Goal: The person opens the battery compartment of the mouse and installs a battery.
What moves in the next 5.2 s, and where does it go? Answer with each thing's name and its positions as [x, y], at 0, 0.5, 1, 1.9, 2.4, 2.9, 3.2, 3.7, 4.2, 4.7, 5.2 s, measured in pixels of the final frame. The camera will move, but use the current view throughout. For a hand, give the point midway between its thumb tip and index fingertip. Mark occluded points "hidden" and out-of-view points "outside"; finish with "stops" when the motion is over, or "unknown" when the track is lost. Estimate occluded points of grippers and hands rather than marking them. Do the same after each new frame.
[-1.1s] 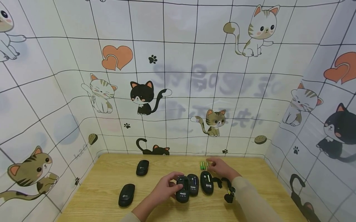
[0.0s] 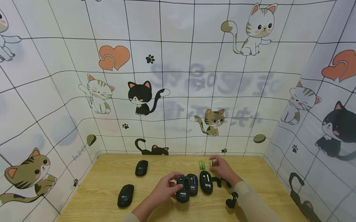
green battery: [211, 163] [211, 161] [198, 164] [185, 174] [186, 177] [186, 180] stops
right hand: [212, 164] [211, 161] [198, 165] [185, 174] [186, 177] [185, 179] [186, 176] stops

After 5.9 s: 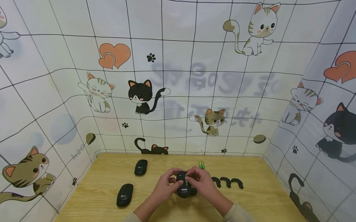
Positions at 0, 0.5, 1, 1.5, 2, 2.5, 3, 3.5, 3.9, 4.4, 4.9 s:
black wireless mouse: [184, 184] [184, 184] [183, 183] [181, 182] [180, 182] [180, 182] [177, 182] stops
green battery: [187, 181] [188, 181] [185, 177] [183, 177] [183, 177] [183, 177] [179, 177] [177, 178] stops
left hand: [186, 176] [186, 176] [185, 175] [182, 174] [182, 175] [182, 182] [179, 182] [177, 181] [177, 183] stops
right hand: [188, 177] [188, 173] [186, 175] [184, 181] [183, 181] [183, 181] [180, 181] [178, 182] [178, 183] stops

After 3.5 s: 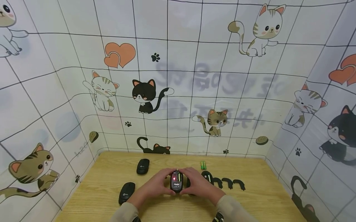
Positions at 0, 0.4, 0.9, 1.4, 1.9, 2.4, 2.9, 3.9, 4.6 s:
left hand: [179, 181] [179, 182] [179, 184] [179, 184] [180, 185] [177, 184] [168, 182] [141, 183] [133, 189]
right hand: [180, 182] [180, 183] [181, 185] [181, 185] [181, 185] [180, 184] [174, 182] [152, 192] [140, 192]

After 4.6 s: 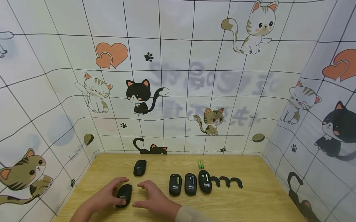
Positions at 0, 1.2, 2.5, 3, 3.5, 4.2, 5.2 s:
black wireless mouse: [124, 195] [124, 197] [146, 185] [157, 182] [167, 183] [178, 183] [183, 181]
left hand: [130, 191] [124, 197] [146, 186] [157, 183] [167, 183] [179, 183] [183, 180]
right hand: [137, 194] [125, 198] [148, 186] [159, 183] [169, 183] [181, 182] [185, 179]

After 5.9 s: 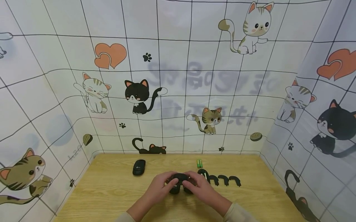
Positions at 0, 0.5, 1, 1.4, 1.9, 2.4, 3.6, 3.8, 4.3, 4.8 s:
black wireless mouse: [180, 179] [180, 180] [181, 181] [182, 184] [181, 185] [181, 186] [181, 188] stops
right hand: [184, 179] [184, 178] [185, 177] [184, 177] [184, 176] [184, 178] [183, 179] [183, 178] [186, 173] [187, 171]

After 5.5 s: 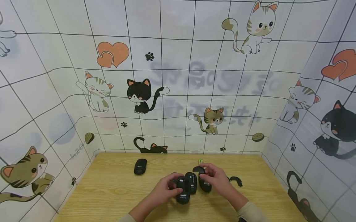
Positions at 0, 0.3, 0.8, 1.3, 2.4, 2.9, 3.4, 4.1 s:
black curved battery cover: [199, 170] [210, 171] [226, 172] [236, 173] [248, 179] stops
right hand: [202, 171] [212, 171] [229, 172] [238, 173] [250, 178] [249, 179] [249, 179] [240, 168]

